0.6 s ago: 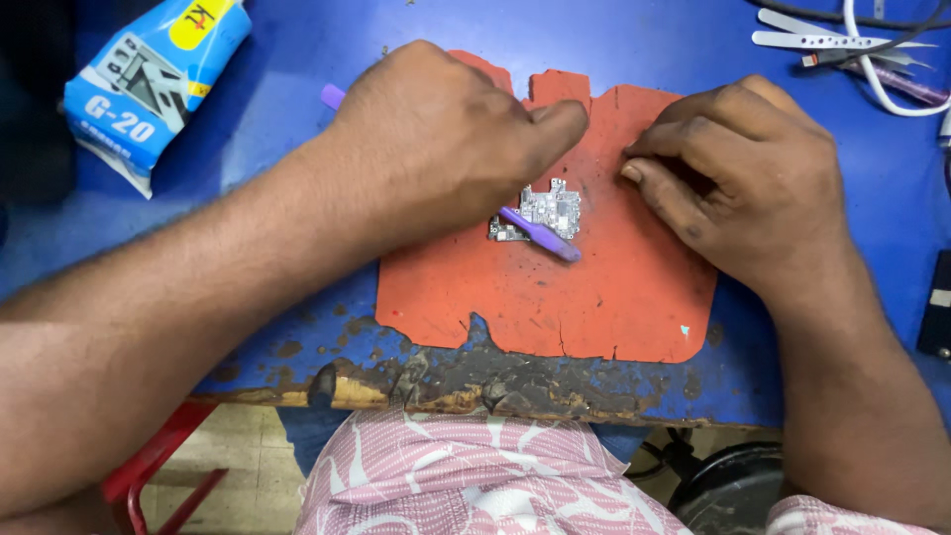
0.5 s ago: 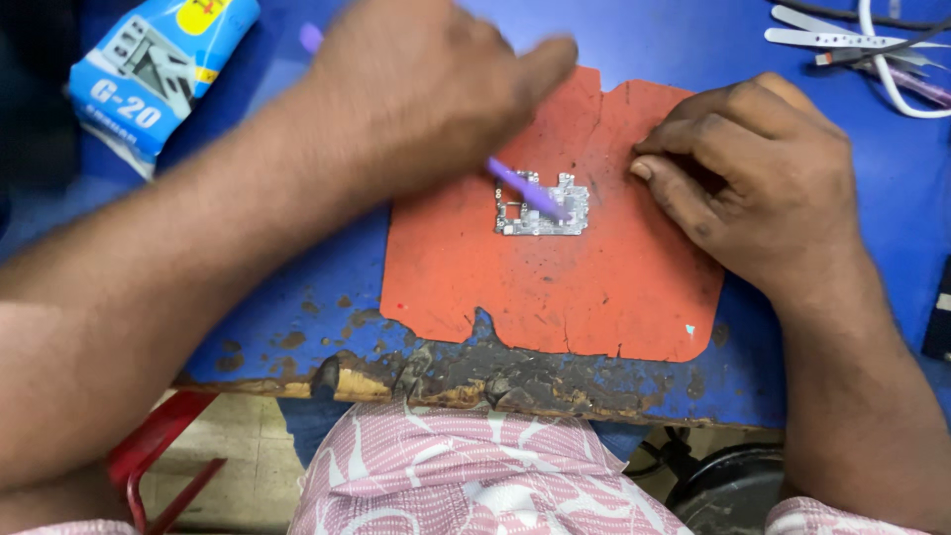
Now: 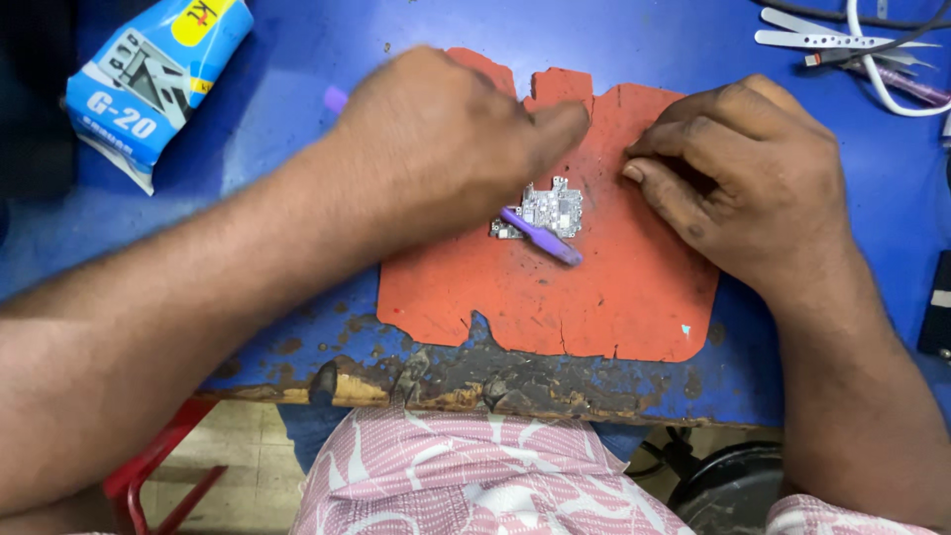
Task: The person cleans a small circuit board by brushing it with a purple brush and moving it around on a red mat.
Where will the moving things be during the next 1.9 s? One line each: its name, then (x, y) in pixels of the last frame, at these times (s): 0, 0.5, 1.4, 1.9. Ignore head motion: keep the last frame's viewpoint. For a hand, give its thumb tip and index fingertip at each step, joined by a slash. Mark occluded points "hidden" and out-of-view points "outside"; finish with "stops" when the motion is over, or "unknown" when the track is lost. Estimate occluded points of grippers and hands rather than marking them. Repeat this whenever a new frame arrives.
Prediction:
purple toothbrush: (522, 224) (523, 218) (522, 208) (510, 174)
left hand: (532, 140)/(519, 125) (524, 129)/(522, 112) (520, 113)/(508, 97) (507, 87)/(500, 69)

